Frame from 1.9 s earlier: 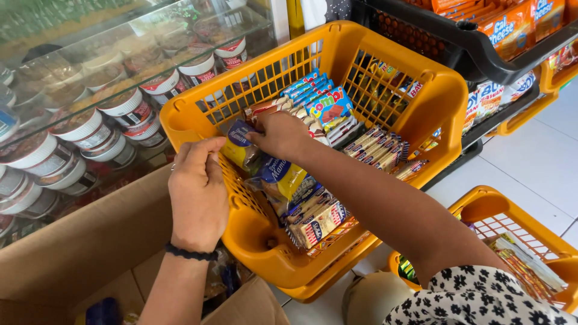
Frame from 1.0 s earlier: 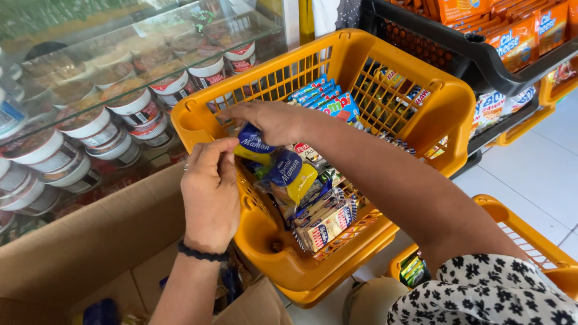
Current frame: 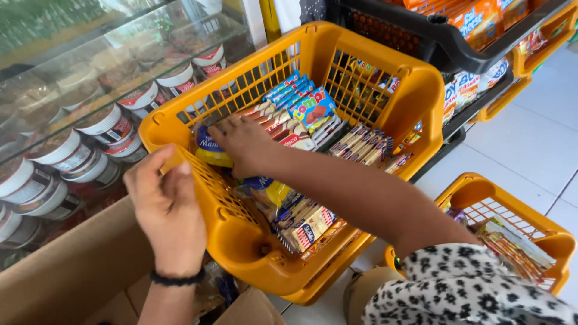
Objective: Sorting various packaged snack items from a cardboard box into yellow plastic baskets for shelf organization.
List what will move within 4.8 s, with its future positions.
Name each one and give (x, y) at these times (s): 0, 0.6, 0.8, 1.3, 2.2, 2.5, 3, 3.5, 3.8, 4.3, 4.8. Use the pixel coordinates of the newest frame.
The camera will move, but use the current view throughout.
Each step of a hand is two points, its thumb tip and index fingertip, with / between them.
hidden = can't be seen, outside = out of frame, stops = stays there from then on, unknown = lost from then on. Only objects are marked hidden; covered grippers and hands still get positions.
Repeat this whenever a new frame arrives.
blue and yellow Mamon cake pack: (212, 147) (234, 143) (230, 159) (244, 147) stops
blue and yellow Mamon cake pack: hidden (187, 295) (187, 295) (187, 295) (187, 295) (187, 295) (187, 295) (210, 294) (215, 309) outside outside
open cardboard box: (108, 280) (108, 280) (108, 280) (108, 280) outside outside outside outside stops
left hand: (187, 171)/(176, 154) (169, 284)/(159, 275) (176, 291)/(170, 278) outside outside outside (191, 293)/(186, 269) (199, 324)/(191, 294) outside/(186, 307) outside/(163, 308) (189, 323)/(168, 313)
right hand: (235, 169)/(214, 128) (258, 153)/(227, 124) (249, 153)/(221, 141) (288, 220)/(265, 176) outside outside outside (242, 291)/(235, 300) (230, 313)/(228, 284) (224, 313)/(215, 290) outside/(207, 295)

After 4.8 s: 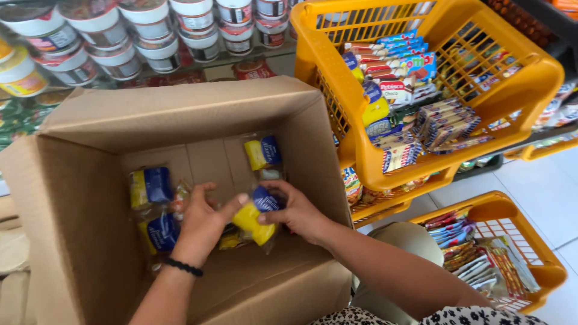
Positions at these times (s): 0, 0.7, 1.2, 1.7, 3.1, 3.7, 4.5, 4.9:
blue and yellow Mamon cake pack: (256, 215) (232, 195) (215, 173) (221, 184) (413, 96) (437, 96) (434, 146) (426, 155)
blue and yellow Mamon cake pack: (263, 153) (260, 154) (268, 170) (284, 204) (389, 152) (430, 143) (392, 139) (373, 142)
left hand: (238, 201)/(218, 188) (227, 193)/(214, 187) (203, 173)/(198, 167) (204, 180)/(203, 171) (406, 97)/(379, 52) (433, 92)/(397, 59) (373, 143)/(379, 123) (358, 139)/(361, 129)
right hand: (260, 221)/(258, 187) (262, 161)/(276, 152) (233, 160)/(235, 158) (297, 205)/(298, 177) (403, 127)/(405, 113) (501, 92)/(463, 76) (461, 145)/(457, 137) (455, 154)/(448, 145)

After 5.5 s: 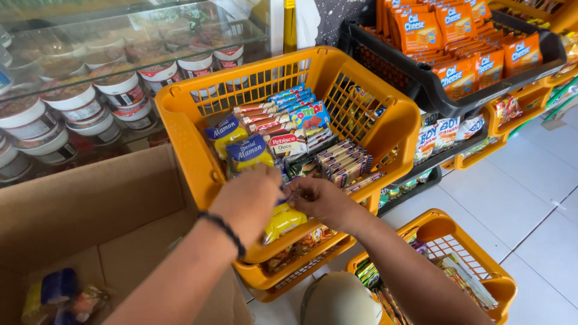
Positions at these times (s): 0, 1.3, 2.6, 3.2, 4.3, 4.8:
blue and yellow Mamon cake pack: (51, 289) (51, 289) (102, 273) (174, 296) (145, 292) (133, 277)
blue and yellow Mamon cake pack: hidden outside outside outside (92, 286) (72, 265)
left hand: (268, 196)/(270, 185) outside/(78, 324) (113, 296)/(105, 249) outside/(99, 301) (62, 284)/(104, 273) (76, 304)/(62, 275)
right hand: (291, 204)/(286, 199) outside/(190, 323) (173, 307)/(173, 303) (168, 295)/(174, 277) (158, 314)/(143, 297) (160, 309)/(178, 236)

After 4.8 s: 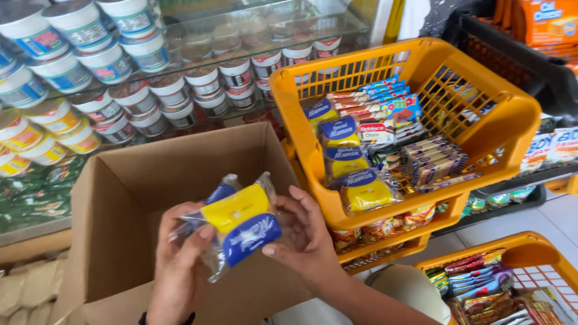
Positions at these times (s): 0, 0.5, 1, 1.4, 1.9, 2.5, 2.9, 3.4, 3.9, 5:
blue and yellow Mamon cake pack: (240, 225) (324, 151) (332, 98) (318, 100) (311, 105) stops
blue and yellow Mamon cake pack: (212, 200) (279, 153) (273, 105) (268, 106) (286, 102) (335, 136) (334, 139) (328, 141) stops
small clear snack packet: (231, 239) (231, 239) (231, 239) (231, 239) (231, 239) (231, 239) (231, 239) (231, 239) (231, 239) (242, 248)
open cardboard box: (185, 226) (185, 226) (185, 226) (185, 226) (185, 226) (185, 226) (185, 226) (185, 226) (185, 226) (167, 232)
left hand: (206, 232)/(196, 210) (301, 187)/(261, 161) (264, 104)/(239, 98) (250, 102)/(238, 104) (266, 93)/(260, 96) (313, 110)/(306, 89) (312, 113)/(305, 92) (255, 165)/(251, 163) (204, 282)/(218, 279) (237, 263)/(239, 236)
right hand: (264, 253)/(280, 198) (324, 182)/(315, 157) (348, 106)/(357, 79) (326, 89)/(335, 74) (346, 74)/(336, 77) (348, 138)/(348, 126) (348, 144)/(345, 124) (306, 230)/(290, 221) (231, 277)/(225, 266) (233, 312)/(238, 310)

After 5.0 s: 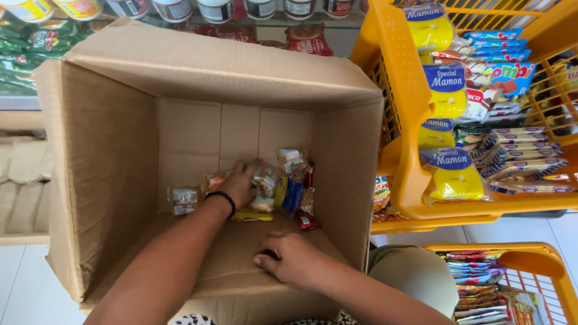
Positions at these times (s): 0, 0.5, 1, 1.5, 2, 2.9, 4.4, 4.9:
black Choco Mucho bar: hidden (227, 201) (269, 191) (316, 210) (497, 233) (485, 29) (478, 34) (478, 34)
open cardboard box: (212, 172) (214, 173) (348, 136) (348, 136) (348, 136) (348, 136) (207, 170) (213, 166)
left hand: (256, 195)/(263, 167) (243, 188)/(251, 172) (266, 176)/(264, 169) (287, 184)/(289, 173) (486, 210)/(477, 198) (512, 122)/(508, 114) (259, 175)/(266, 166) (267, 186)/(267, 159)
right hand: (257, 260)/(260, 257) (287, 245)/(289, 235) (277, 229)/(274, 207) (350, 259)/(353, 225) (518, 263)/(540, 236) (527, 32)/(542, 25) (303, 289)/(298, 268) (295, 285)/(312, 279)

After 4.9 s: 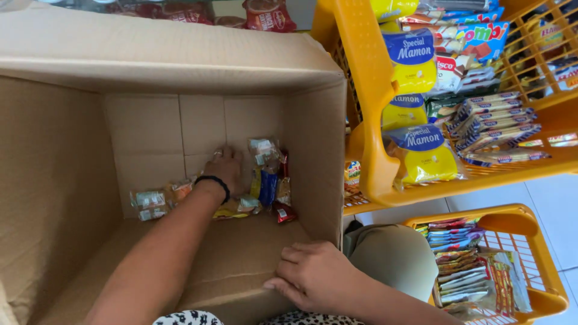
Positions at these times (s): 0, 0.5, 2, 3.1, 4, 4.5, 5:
small clear snack packet: (265, 152) (271, 154) (553, 248) (510, 147) (494, 168) (464, 153) (464, 153)
small clear snack packet: (239, 166) (239, 154) (395, 220) (459, 99) (473, 145) hidden hidden
open cardboard box: (172, 167) (168, 165) (198, 103) stops
left hand: (243, 181)/(241, 152) (268, 172)/(277, 151) (372, 244)/(384, 143) (469, 84)/(472, 70) (469, 160)/(465, 133) outside (204, 241)/(195, 238)
right hand: (270, 290)/(289, 281) (271, 290)/(288, 279) (456, 265)/(485, 208) (512, 138)/(518, 128) (552, 171)/(545, 155) outside (338, 268)/(327, 260)

